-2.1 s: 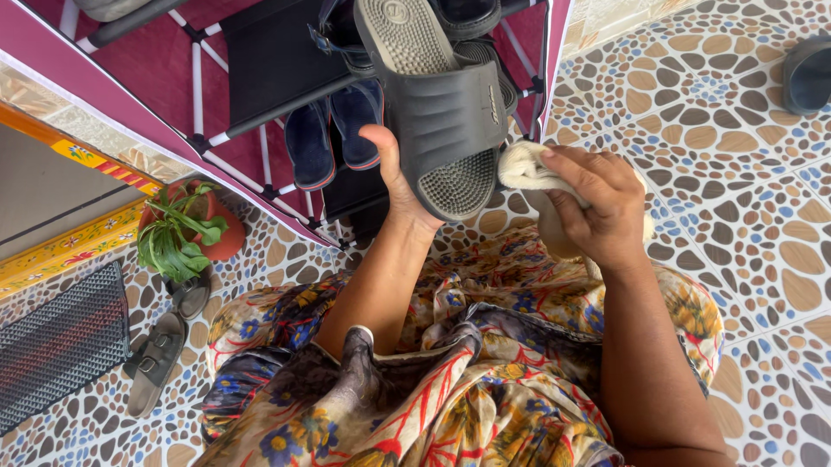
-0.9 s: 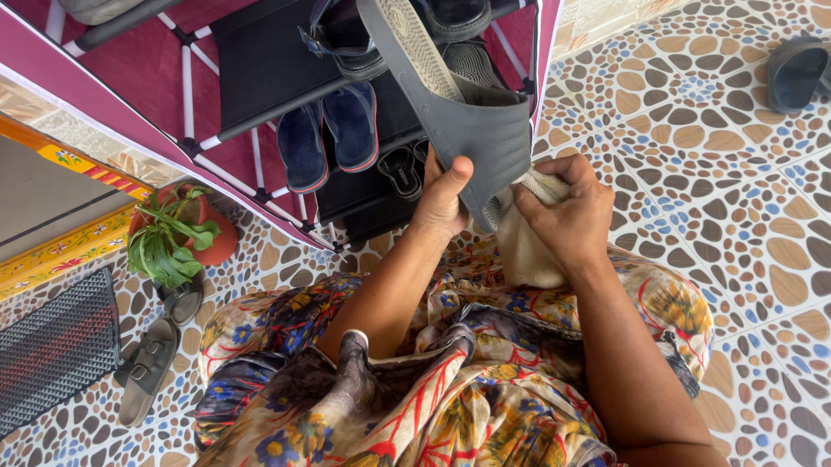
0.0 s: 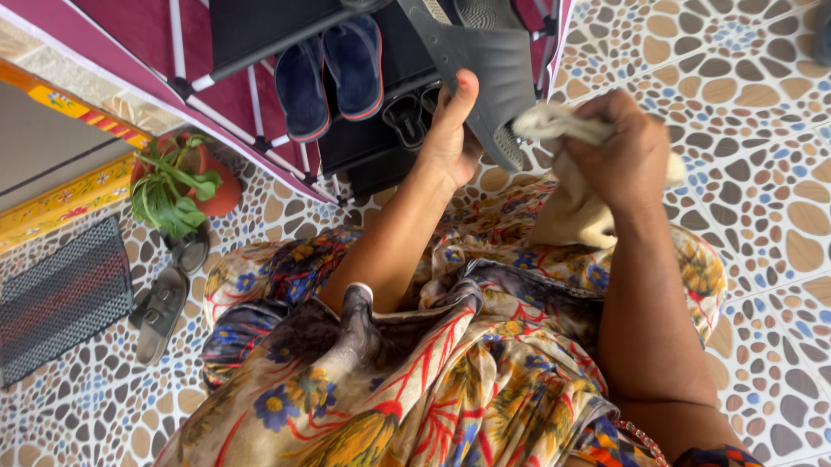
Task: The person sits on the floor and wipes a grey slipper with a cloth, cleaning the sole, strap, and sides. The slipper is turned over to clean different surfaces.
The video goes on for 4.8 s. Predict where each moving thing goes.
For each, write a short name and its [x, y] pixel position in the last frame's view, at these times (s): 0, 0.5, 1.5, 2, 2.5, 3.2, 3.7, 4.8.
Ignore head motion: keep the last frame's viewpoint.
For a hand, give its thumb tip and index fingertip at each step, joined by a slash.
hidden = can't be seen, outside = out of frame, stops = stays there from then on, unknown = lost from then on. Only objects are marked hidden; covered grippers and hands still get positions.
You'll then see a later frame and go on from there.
grey slide slipper: [483, 67] [477, 66] [412, 53] [430, 58] [477, 66] [514, 58] [519, 55] [483, 39]
cream cloth: [578, 169] [576, 142] [567, 113] [536, 118] [563, 102] [589, 116] [594, 117] [590, 102]
left hand: [462, 83]/[475, 59] [448, 73]/[476, 60] [447, 57]/[386, 69] [468, 67]/[392, 76] [522, 81]/[415, 39] [501, 110]/[466, 39] [503, 115]/[477, 39] [520, 113]/[420, 19]
right hand: [561, 129]/[586, 117] [592, 125]/[574, 112] [584, 137]/[574, 95] [558, 133]/[553, 101] [595, 109]/[580, 67] [619, 108]/[603, 76] [615, 105]/[604, 70] [622, 106]/[616, 73]

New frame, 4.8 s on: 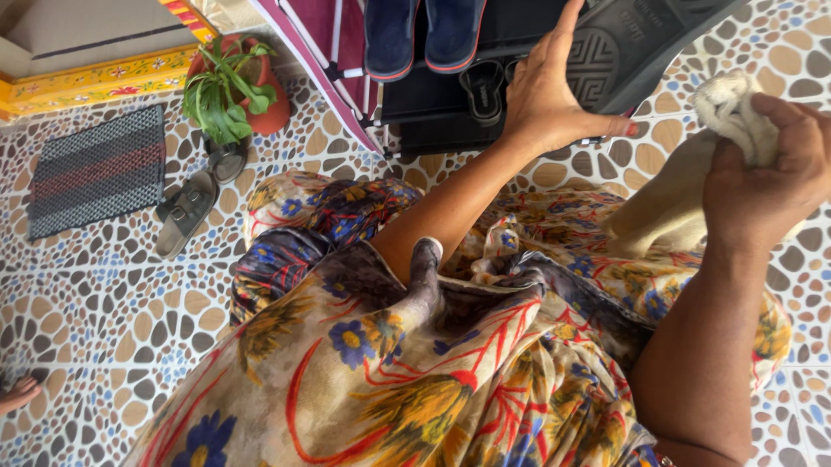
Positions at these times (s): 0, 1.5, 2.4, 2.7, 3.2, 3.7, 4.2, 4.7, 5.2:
grey slide slipper: [630, 45] [636, 59] [594, 115] [609, 106] [595, 112] [615, 102] [608, 68] [610, 76] [602, 71]
cream cloth: [708, 149] [697, 151] [573, 178] [577, 145] [591, 168] [573, 149] [662, 167] [668, 161] [661, 166]
left hand: [630, 135]/[573, 1] [625, 149]/[582, 16] [577, 162]/[554, 75] [582, 148]/[561, 79] [566, 183]/[556, 76] [589, 138]/[563, 59] [602, 142]/[536, 42] [627, 115]/[557, 57] [604, 93]/[562, 70]
right hand: [739, 165]/[754, 129] [738, 168]/[753, 123] [556, 203]/[552, 180] [571, 170]/[550, 154] [596, 177]/[582, 164] [581, 168]/[560, 162] [710, 157]/[670, 146] [725, 179]/[707, 148] [706, 168]/[703, 134]

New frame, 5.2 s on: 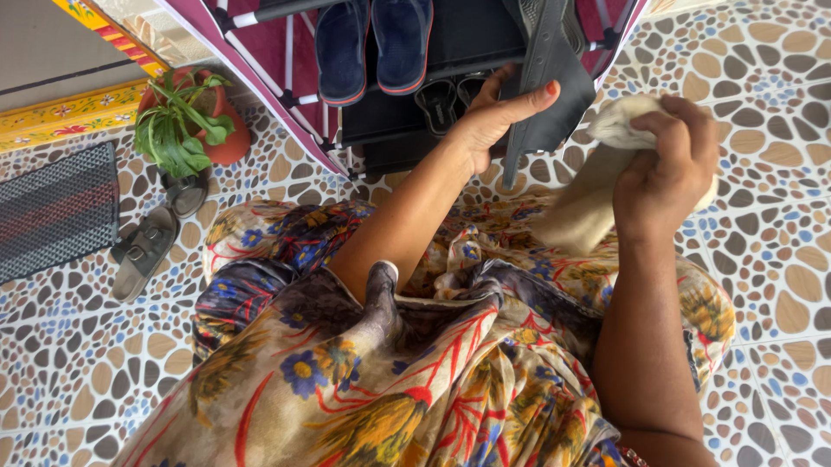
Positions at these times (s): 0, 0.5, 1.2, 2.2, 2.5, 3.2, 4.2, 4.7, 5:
grey slide slipper: [545, 71] [551, 60] [584, 92] [588, 114] [572, 118] [542, 128] [552, 149] [555, 145] [611, 94]
cream cloth: [610, 158] [607, 150] [629, 150] [601, 205] [577, 204] [604, 155] [635, 173] [588, 217] [604, 200]
left hand: [549, 94]/[508, 72] [549, 107]/[520, 74] [567, 172]/[530, 60] [557, 174]/[576, 52] [544, 189]/[566, 61] [544, 188]/[548, 72] [529, 204]/[570, 104] [535, 151]/[612, 120] [543, 142]/[512, 74]
right hand: [651, 156]/[644, 125] [626, 149]/[620, 136] [659, 144]/[642, 115] [614, 183]/[632, 139] [584, 192]/[592, 142] [618, 155]/[612, 144] [657, 144]/[685, 109] [597, 173]/[633, 144] [620, 159]/[664, 151]

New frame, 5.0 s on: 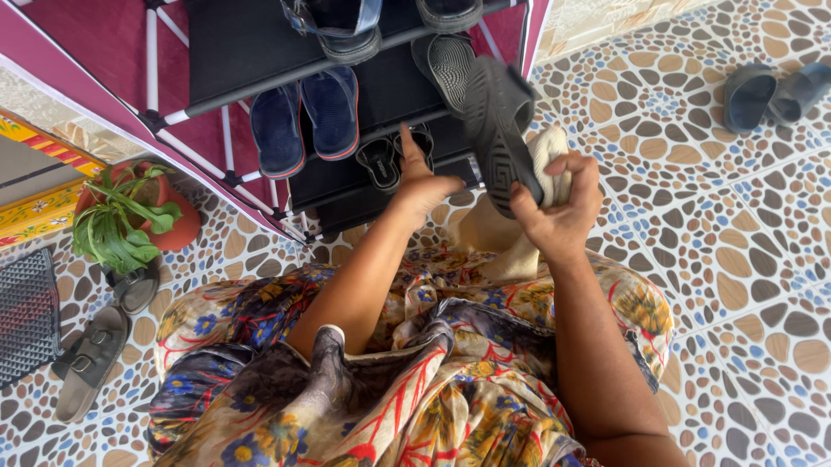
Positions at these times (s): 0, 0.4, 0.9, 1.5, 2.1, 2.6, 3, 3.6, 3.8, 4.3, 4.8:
grey slide slipper: [501, 132] [435, 132] [401, 106] [379, 96] [378, 103] [395, 99] [441, 126] [449, 133] [453, 135] [463, 128] [431, 129]
cream cloth: [519, 221] [495, 192] [507, 195] [488, 161] [493, 203] [503, 192] [485, 200] [482, 173] [490, 202] [501, 199] [471, 208]
left hand: [462, 178]/[422, 125] [434, 133]/[467, 146] [445, 134]/[426, 122] [446, 140]/[396, 112] [438, 141]/[397, 112] [429, 131]/[409, 123] [461, 189]/[430, 149] [468, 200]/[427, 147] [467, 203]/[426, 148] [470, 204]/[422, 133] [454, 189]/[406, 113]
right hand: [523, 184]/[554, 172] [479, 215]/[491, 199] [512, 192]/[499, 151] [496, 183]/[484, 155] [496, 180]/[493, 156] [506, 174]/[510, 144] [492, 180]/[485, 155] [490, 180]/[483, 153] [495, 182]/[492, 150] [513, 167]/[522, 135] [479, 189]/[476, 159]

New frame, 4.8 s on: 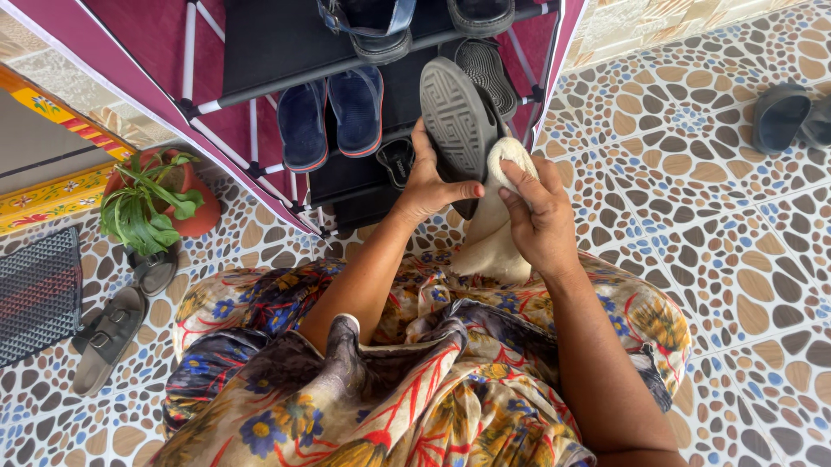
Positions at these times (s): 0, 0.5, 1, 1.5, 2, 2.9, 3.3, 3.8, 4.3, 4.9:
grey slide slipper: [461, 130] [453, 142] [457, 149] [453, 163] [485, 185] [497, 186] [499, 202] [483, 210] [467, 207] [474, 216]
cream cloth: [496, 210] [495, 223] [503, 218] [515, 211] [545, 203] [535, 188] [544, 193] [558, 189] [552, 179] [524, 181]
left hand: [479, 190]/[436, 113] [478, 197]/[426, 109] [480, 195]/[423, 112] [475, 205]/[449, 117] [483, 228]/[484, 137] [484, 235]/[493, 133] [466, 249]/[495, 153] [452, 225]/[498, 174] [433, 195]/[474, 191] [460, 210]/[494, 173]
right hand: [505, 191]/[506, 162] [495, 203]/[487, 181] [504, 199]/[500, 171] [525, 184]/[525, 156] [560, 180]/[548, 150] [555, 189]/[533, 160] [563, 185]/[544, 165] [555, 191]/[554, 190] [552, 183]/[546, 179] [528, 200]/[516, 190]

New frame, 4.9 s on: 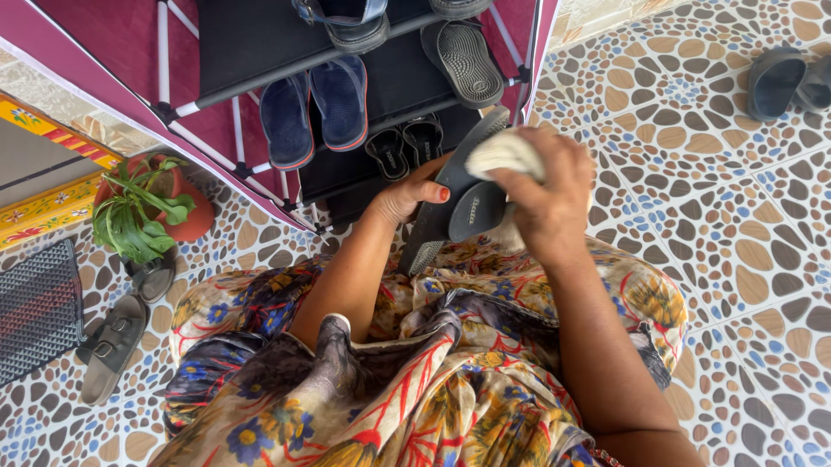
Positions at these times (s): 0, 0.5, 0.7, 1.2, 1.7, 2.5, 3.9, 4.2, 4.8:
grey slide slipper: [461, 201] [457, 198] [453, 195] [461, 211] [461, 190] [446, 164] [419, 120] [416, 124] [411, 126]
cream cloth: [506, 162] [507, 167] [553, 190] [516, 154] [532, 173] [526, 176] [499, 151] [507, 193] [466, 173]
left hand: [445, 197]/[479, 156] [446, 201]/[468, 149] [430, 179]/[462, 172] [438, 183]/[471, 178] [423, 173]/[469, 173] [433, 210]/[450, 112] [450, 143]/[383, 91] [429, 128]/[381, 100] [418, 119]/[374, 101]
right hand: [512, 181]/[499, 172] [514, 196]/[496, 180] [576, 159]/[562, 140] [522, 176]/[504, 162] [532, 176]/[521, 155] [533, 164]/[516, 152] [502, 163]/[495, 136] [518, 161]/[506, 129] [481, 186]/[458, 166]

